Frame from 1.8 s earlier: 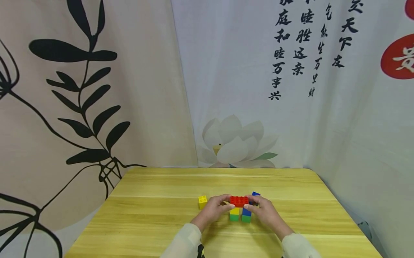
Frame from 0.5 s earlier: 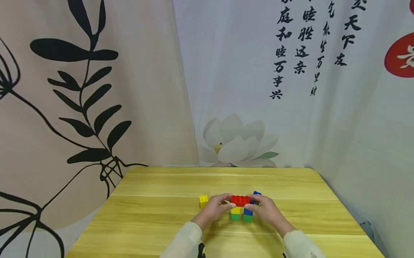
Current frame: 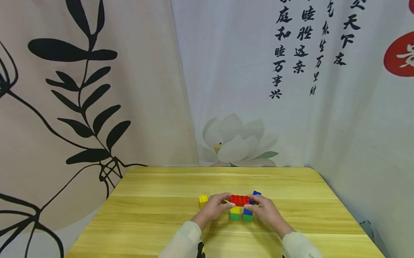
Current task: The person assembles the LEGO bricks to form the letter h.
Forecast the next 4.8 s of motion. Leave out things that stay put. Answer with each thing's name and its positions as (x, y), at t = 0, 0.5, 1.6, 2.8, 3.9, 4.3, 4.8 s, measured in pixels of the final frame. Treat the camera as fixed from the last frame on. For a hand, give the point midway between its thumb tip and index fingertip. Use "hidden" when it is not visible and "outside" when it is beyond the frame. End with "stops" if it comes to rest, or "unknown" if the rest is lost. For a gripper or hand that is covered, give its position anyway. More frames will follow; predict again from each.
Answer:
long red LEGO brick: (240, 201) (240, 201) (240, 201) (230, 203) (221, 204) stops
yellow and green LEGO stack: (235, 214) (235, 214) (235, 214) (225, 215) (217, 217) stops
blue and green LEGO stack: (248, 214) (248, 214) (248, 214) (239, 215) (230, 217) stops
left hand: (232, 200) (231, 200) (230, 198) (221, 201) (212, 202) stops
right hand: (241, 201) (241, 201) (241, 201) (231, 203) (222, 204) stops

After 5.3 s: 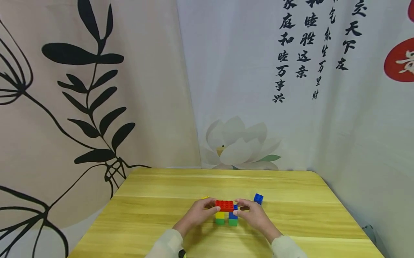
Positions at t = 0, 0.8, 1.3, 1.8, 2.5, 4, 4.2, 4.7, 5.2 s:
left hand: (216, 205) (200, 192) (196, 195) (197, 198) (201, 202) (199, 198) (199, 197) (200, 194) (200, 190)

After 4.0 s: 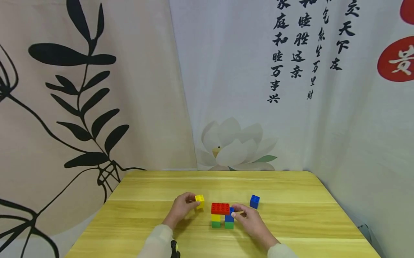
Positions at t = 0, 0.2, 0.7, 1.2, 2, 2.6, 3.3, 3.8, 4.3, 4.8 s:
small yellow LEGO brick: (200, 201) (201, 200) (200, 199) (201, 194) (209, 193) (213, 197) (215, 201) stops
left hand: (195, 201) (195, 200) (195, 197) (195, 192) (203, 192) (208, 196) (210, 198) stops

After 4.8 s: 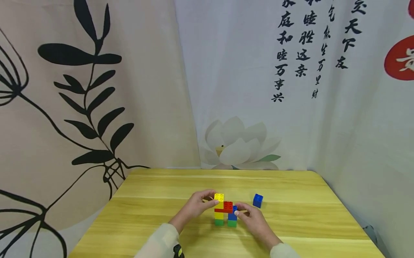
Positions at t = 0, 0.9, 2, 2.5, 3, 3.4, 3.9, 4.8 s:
small blue LEGO brick: (257, 201) (257, 201) (257, 201) (257, 201) (256, 201) (255, 199) (247, 190) (231, 183)
right hand: (230, 207) (230, 207) (261, 195) (257, 198) (255, 200) (253, 197) (246, 187) (228, 181)

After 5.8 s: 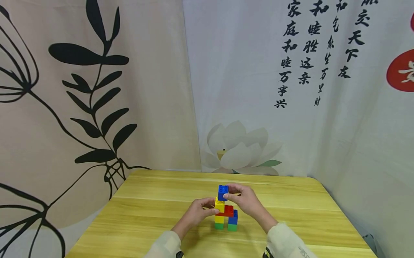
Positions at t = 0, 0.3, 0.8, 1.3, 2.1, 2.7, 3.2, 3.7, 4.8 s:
right hand: (220, 191) (218, 193) (217, 193) (217, 195) (217, 195) (217, 194) (218, 197) (229, 202) (230, 213)

